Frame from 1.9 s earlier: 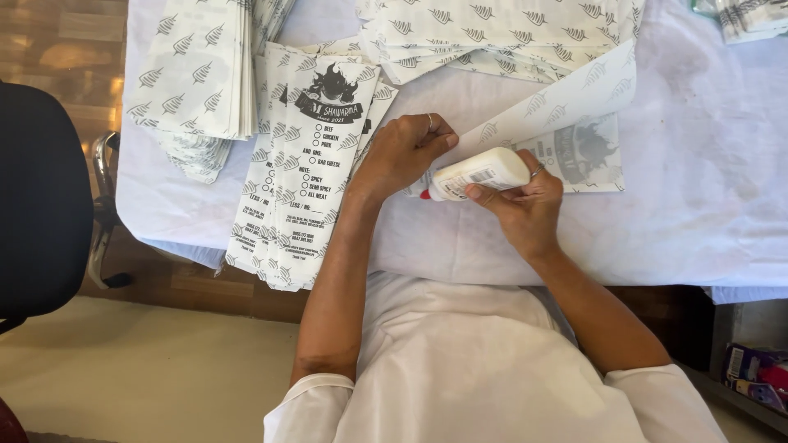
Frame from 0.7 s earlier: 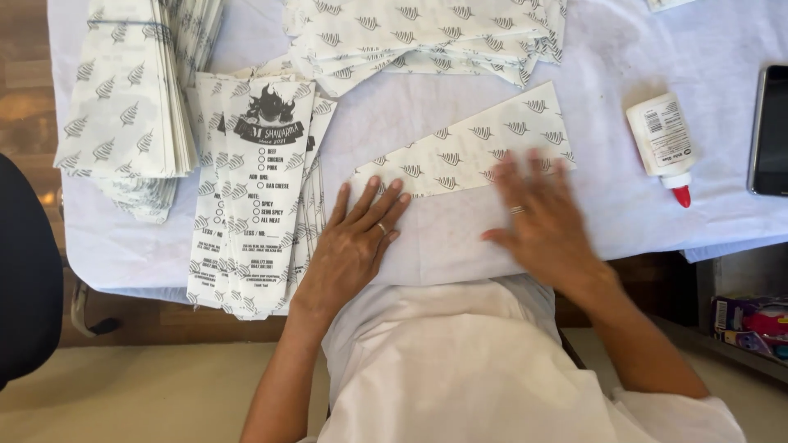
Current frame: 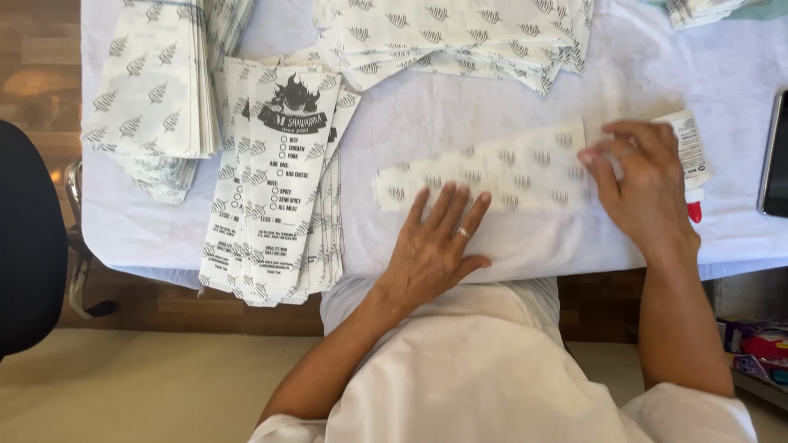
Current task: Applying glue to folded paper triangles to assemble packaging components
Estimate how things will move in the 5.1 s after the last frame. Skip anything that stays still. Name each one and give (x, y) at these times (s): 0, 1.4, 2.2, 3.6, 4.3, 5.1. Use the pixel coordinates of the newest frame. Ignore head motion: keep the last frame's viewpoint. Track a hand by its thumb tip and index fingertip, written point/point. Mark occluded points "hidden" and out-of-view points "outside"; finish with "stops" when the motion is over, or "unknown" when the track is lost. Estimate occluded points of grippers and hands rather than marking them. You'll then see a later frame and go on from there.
white glue bottle with red tip: (687, 158) (714, 152) (629, 148) (454, 155) (674, 140) (674, 140)
folded printed paper wrapper: (486, 170) (489, 140) (499, 138) (500, 115) (478, 138) (477, 142)
left hand: (493, 255)/(484, 199) (437, 179)/(436, 163) (421, 146)/(417, 150) (412, 137)/(416, 136) (426, 177)/(422, 176) (396, 187)/(404, 182)
right hand: (584, 153)/(592, 148) (686, 164)/(726, 147) (608, 155)/(641, 138) (457, 168)/(478, 140) (560, 160)/(559, 160) (545, 165)/(544, 165)

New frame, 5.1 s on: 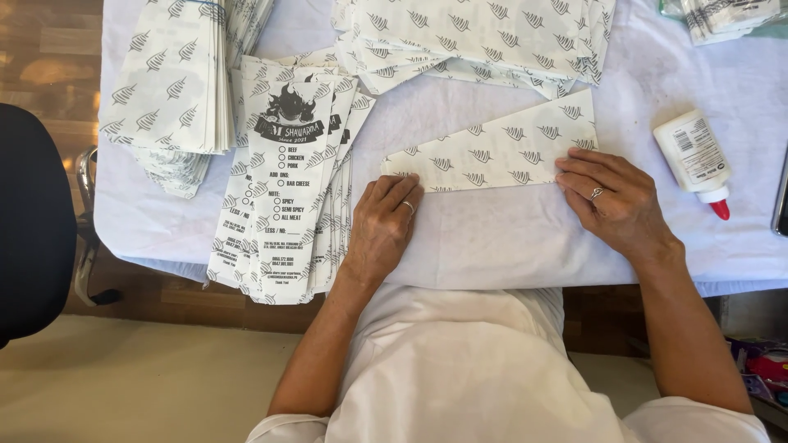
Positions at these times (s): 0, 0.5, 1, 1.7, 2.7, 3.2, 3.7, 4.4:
white glue bottle with red tip: (693, 156) (693, 156) (693, 156) (693, 156) (693, 156) (694, 153) (709, 171) (672, 171)
folded printed paper wrapper: (495, 151) (491, 149) (492, 150) (493, 157) (483, 44) (481, 36) stops
folded printed paper wrapper: (287, 185) (287, 185) (287, 185) (287, 185) (294, 162) (501, 154) (503, 156) (511, 151)
left hand: (410, 191)/(418, 186) (436, 209)/(444, 189) (463, 182)/(453, 180) (494, 229)/(442, 161) (261, 179)/(256, 175) (413, 183)/(424, 161) (453, 177)/(451, 172) (446, 149)/(436, 158)
right hand: (561, 176)/(559, 176) (524, 172)/(531, 169) (511, 182)/(515, 117) (499, 238)/(532, 132) (521, 83)/(505, 59) (688, 178)/(724, 140) (687, 177)/(738, 160) (655, 173)/(694, 170)

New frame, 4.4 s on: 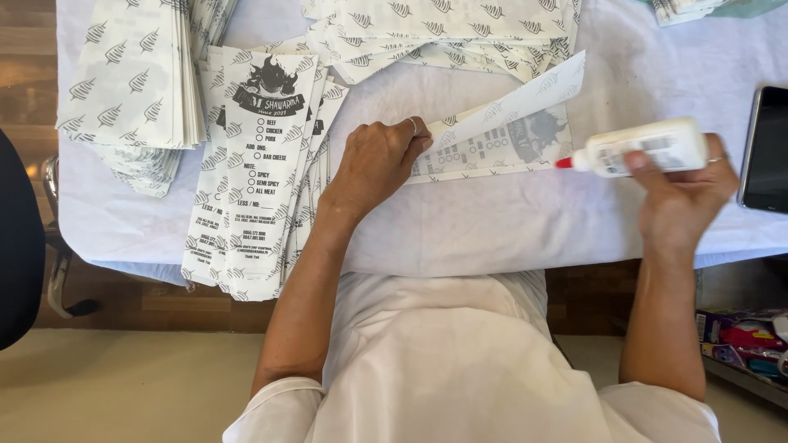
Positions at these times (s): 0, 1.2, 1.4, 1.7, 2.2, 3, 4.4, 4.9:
white glue bottle with red tip: (642, 149) (420, 161) (457, 149) (643, 116) (640, 128) stops
folded printed paper wrapper: (486, 135) (484, 122) (509, 106) (479, 136) (473, 139) (467, 140) (473, 152) (470, 47)
folded printed paper wrapper: (261, 162) (261, 162) (261, 162) (261, 162) (261, 162) (261, 162) (261, 162) (345, 155)
left hand: (422, 136)/(413, 146) (417, 122)/(414, 136) (421, 136)/(419, 141) (430, 179)/(429, 173) (429, 174)/(427, 174) (444, 189)/(435, 181) (496, 239)/(479, 158) (314, 173)/(281, 163)
right hand: (626, 152)/(662, 147) (422, 169)/(443, 150) (476, 148)/(496, 132) (654, 102)/(668, 93) (530, 165)/(529, 164) (501, 163)/(513, 162) (530, 81)/(564, 40) (500, 67)/(483, 59)

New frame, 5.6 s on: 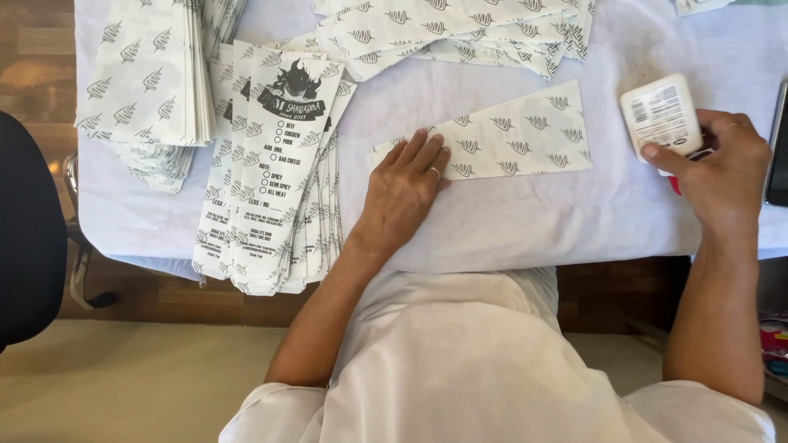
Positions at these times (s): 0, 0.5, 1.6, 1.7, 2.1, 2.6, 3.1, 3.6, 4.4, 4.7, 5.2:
white glue bottle with red tip: (662, 121) (578, 160) (564, 150) (517, 152) (413, 165) (642, 122) (645, 123) (645, 123) (645, 123) (663, 133) (581, 168)
folded printed paper wrapper: (492, 138) (488, 137) (494, 136) (495, 129) (511, 121) (489, 134) (484, 141) (478, 162) (425, 37) stops
folded printed paper wrapper: (278, 166) (278, 166) (278, 166) (278, 166) (278, 166) (278, 166) (278, 166) (278, 166) (278, 166) (498, 142) (496, 145)
left hand: (443, 176)/(443, 150) (431, 147)/(422, 152) (426, 135)/(427, 142) (425, 133)/(428, 142) (422, 134)/(423, 144) (431, 196)/(443, 178) (399, 215)/(408, 185) (487, 262)/(493, 186) (290, 164)/(300, 138) (443, 179)/(446, 158) (434, 150)/(424, 159)
right hand: (645, 149)/(693, 112) (560, 173)/(597, 157) (558, 156)/(588, 140) (515, 161)/(540, 143) (430, 175)/(452, 152) (672, 113)/(694, 87) (515, 210)/(541, 150) (533, 77)/(547, 41) (606, 146)/(610, 124) (644, 161)/(697, 126) (558, 182)/(597, 163)

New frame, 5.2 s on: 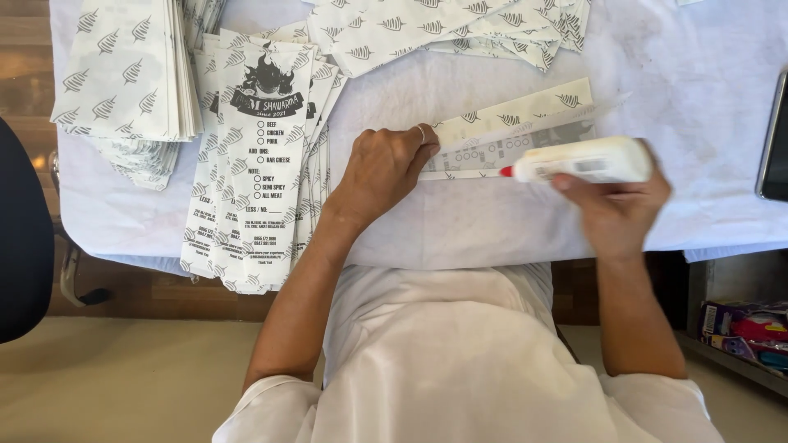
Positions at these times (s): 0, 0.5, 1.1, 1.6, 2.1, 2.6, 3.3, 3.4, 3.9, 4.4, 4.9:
white glue bottle with red tip: (581, 162) (669, 156) (614, 155) (450, 157) (669, 106) (670, 121) (670, 121) (670, 121) (670, 121) (668, 115) (635, 142)
folded printed paper wrapper: (492, 138) (500, 138) (505, 135) (515, 117) (495, 137) (505, 137) (488, 168) (482, 201) (495, 82) (448, 36) (448, 36)
folded printed paper wrapper: (262, 160) (262, 160) (262, 160) (262, 160) (262, 160) (262, 160) (262, 160) (262, 160) (267, 150) (498, 132) (504, 129)
left hand: (429, 144)/(419, 153) (430, 138)/(424, 143) (428, 135)/(422, 143) (425, 122)/(418, 138) (438, 193)/(446, 159) (436, 203)/(453, 174) (479, 260)/(487, 198) (456, 249)/(484, 220) (240, 173)/(220, 150) (441, 160)/(450, 136) (434, 142)/(426, 145)
right hand: (556, 176)/(596, 156) (641, 163)/(685, 144) (590, 164)/(626, 147) (438, 173)/(463, 150) (677, 97)/(698, 91) (439, 218)/(459, 150) (540, 76)/(552, 44) (507, 38)/outside (508, 107)/(507, 108) (676, 145)/(721, 97) (613, 156)/(656, 136)

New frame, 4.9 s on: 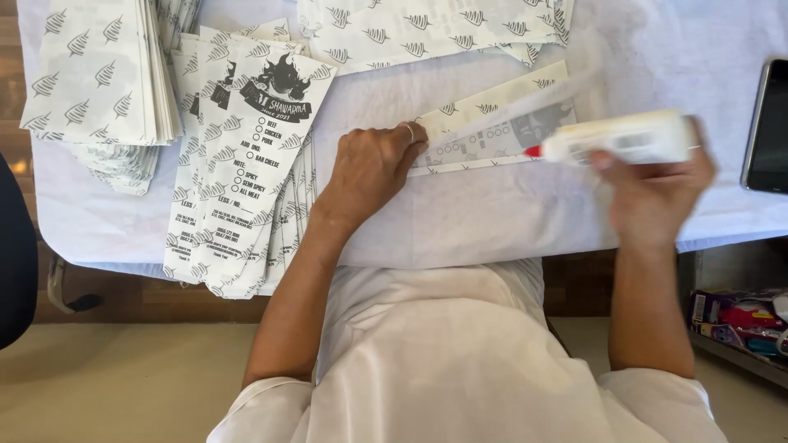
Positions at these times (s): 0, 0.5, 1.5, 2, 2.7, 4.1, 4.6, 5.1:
white glue bottle with red tip: (618, 139) (622, 141) (442, 160) (538, 127) (641, 139) (641, 139) (641, 139) (638, 122)
folded printed paper wrapper: (486, 129) (491, 126) (483, 112) (468, 129) (476, 133) (473, 225) (467, 67) (437, 20)
folded printed paper wrapper: (255, 160) (255, 160) (255, 160) (255, 160) (255, 160) (255, 160) (255, 146) (483, 138)
left hand: (419, 143)/(412, 145) (416, 136)/(409, 140) (410, 126)/(409, 138) (414, 182)/(424, 156) (400, 202)/(420, 175) (442, 248)/(440, 243) (224, 171)/(213, 175) (428, 183)/(430, 161)
right hand: (597, 153)/(639, 132) (601, 148)/(646, 128) (450, 167)/(480, 146) (562, 123)/(599, 114) (447, 231)/(476, 155) (546, 84)/(552, 91) (509, 92)/(496, 87) (631, 147)/(677, 94)

